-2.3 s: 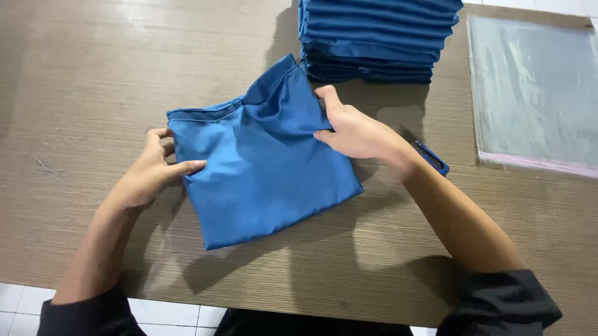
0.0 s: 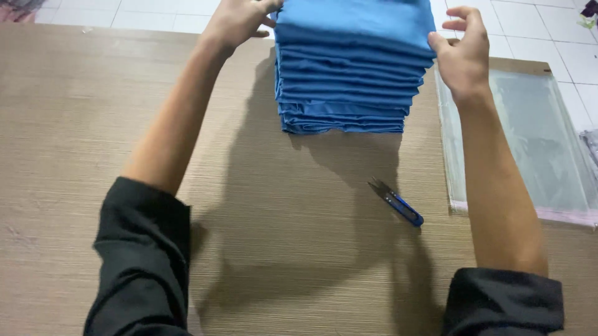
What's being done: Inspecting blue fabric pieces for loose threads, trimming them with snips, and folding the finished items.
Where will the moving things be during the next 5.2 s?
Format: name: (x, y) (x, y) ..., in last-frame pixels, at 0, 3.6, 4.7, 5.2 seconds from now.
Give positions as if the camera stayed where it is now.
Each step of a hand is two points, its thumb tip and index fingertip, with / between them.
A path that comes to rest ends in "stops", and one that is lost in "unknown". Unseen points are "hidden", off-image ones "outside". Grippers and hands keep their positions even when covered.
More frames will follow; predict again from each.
right hand: (432, 35)/(446, 14) (402, 230)/(403, 196) stops

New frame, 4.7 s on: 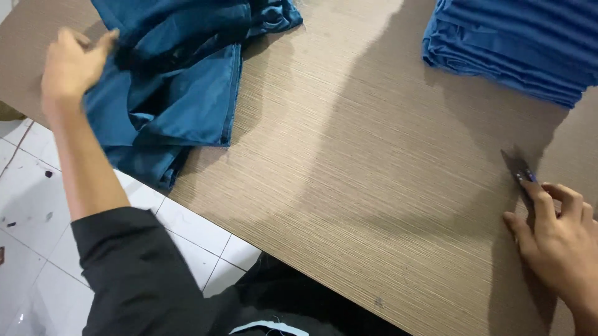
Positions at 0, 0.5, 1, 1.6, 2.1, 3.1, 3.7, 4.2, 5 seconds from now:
blue thread snips: (525, 179) (520, 177) (524, 176) (520, 176) (519, 181) outside (556, 203) (512, 234) (515, 251)
teal satin fabric piece: hidden hidden hidden (173, 5) (231, 58) (439, 236) (374, 161) (446, 151) (420, 155)
pile of teal satin fabric: (173, 75) (181, 76) (188, 73) (187, 92) stops
left hand: (115, 32)/(91, 47) (137, 86)/(119, 99) (138, 16)/(118, 29) (111, 38)/outside (310, 93)/(295, 89) (494, 220)/(516, 183) (349, 139)/(303, 127) (392, 130)/(365, 131) (316, 188)/(348, 135)
right hand: (508, 219)/(529, 181) (506, 216)/(527, 181) (502, 217)/(523, 181) (501, 215)/(523, 181) (506, 212)/(527, 191) outside (541, 210)/(543, 197) (491, 208)/(490, 186) (477, 230)/(468, 223)

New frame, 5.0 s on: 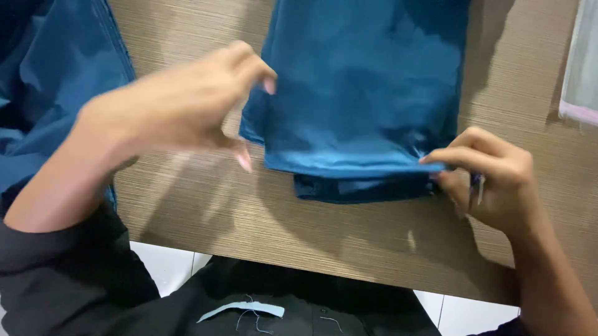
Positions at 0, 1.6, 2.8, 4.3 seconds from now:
blue thread snips: (477, 184) (503, 154) hidden outside
left hand: (244, 171)/(264, 91) (289, 176)/(335, 147) (161, 19)/(192, 7) (250, 25)/outside
right hand: (435, 169)/(425, 163) (488, 126)/(474, 114) unknown

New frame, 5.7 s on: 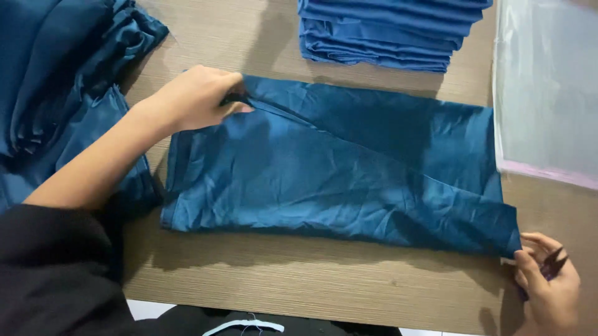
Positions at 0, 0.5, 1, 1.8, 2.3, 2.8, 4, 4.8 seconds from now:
blue thread snips: (548, 268) (554, 270) (546, 282) (510, 257) (559, 234) hidden (278, 153) (274, 155)
teal satin fabric piece: (341, 168) (343, 166) (341, 167) (346, 169) (376, 189) (355, 201) (325, 207) (330, 211)
left hand: (246, 110)/(234, 95) (229, 113)/(225, 93) (225, 79)/(214, 61) (245, 134)/(243, 84) (241, 156)/(231, 110) (218, 171)/(216, 165) (218, 165)/(219, 160) (218, 164)/(227, 160)
right hand: (518, 252)/(529, 237) (517, 252)/(527, 252) (517, 257)/(534, 252) (503, 242)/(521, 228) (537, 220)/(544, 218) (441, 186)/(446, 176) (264, 158)/(269, 154) (258, 160)/(250, 154)

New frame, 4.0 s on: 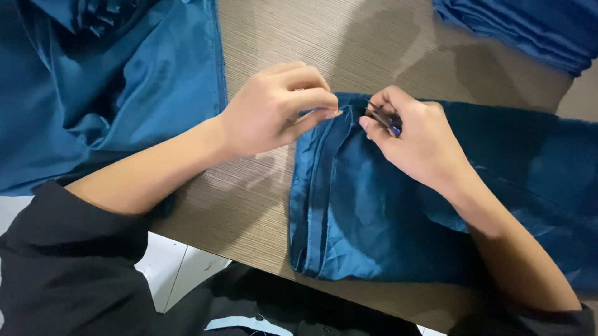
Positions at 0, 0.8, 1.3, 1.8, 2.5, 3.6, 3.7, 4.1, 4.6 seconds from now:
blue thread snips: (385, 120) (385, 121) (386, 116) (389, 118) (362, 138) (362, 127) stops
teal satin fabric piece: (448, 196) (458, 203) (454, 205) (448, 201) (449, 211) (448, 211) (447, 213) (439, 215) (435, 217)
left hand: (335, 115)/(333, 109) (339, 112)/(346, 111) (357, 129)/(358, 105) (355, 108)/(345, 111) (344, 99)/(342, 102) (324, 107)/(343, 108) (320, 110)/(342, 110) (324, 109)/(342, 111) (324, 105)/(343, 108)
right hand: (365, 123)/(372, 119) (362, 122)/(354, 113) (366, 119)/(352, 130) (363, 122)/(364, 109) (357, 152)/(348, 132) (352, 130)/(364, 153) (352, 130)/(364, 152) (351, 130)/(352, 141) (350, 129)/(356, 150)

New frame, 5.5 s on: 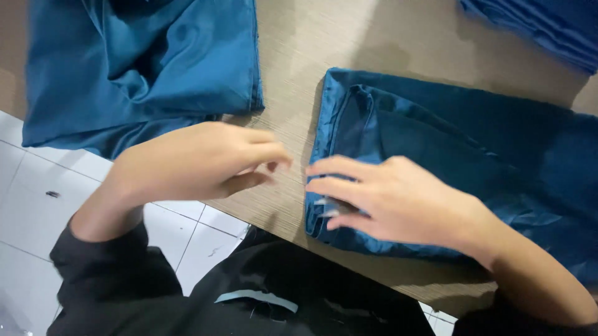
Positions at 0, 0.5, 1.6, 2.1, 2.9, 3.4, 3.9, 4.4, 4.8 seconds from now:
blue thread snips: (338, 206) (389, 266) (339, 249) (329, 246) (350, 250) (407, 267) (356, 242) (354, 223) (352, 189)
teal satin fabric piece: (458, 168) (450, 169) (458, 172) (466, 177) (472, 182) (489, 187) (488, 178) (478, 168) (474, 170)
left hand: (264, 183)/(282, 175) (319, 211)/(320, 203) (306, 148)/(321, 140) (321, 132)/(323, 139) (295, 147)/(302, 148) (356, 136)/(384, 137) (322, 140)/(339, 130) (337, 120)/(335, 125) (349, 110)/(348, 112)
right hand: (327, 222)/(316, 186) (374, 257)/(365, 245) (340, 239)/(315, 220) (323, 244)/(308, 222) (338, 239)/(347, 231) (374, 264)/(387, 241) (341, 227)/(343, 216) (357, 213)/(342, 197) (353, 177)/(340, 165)

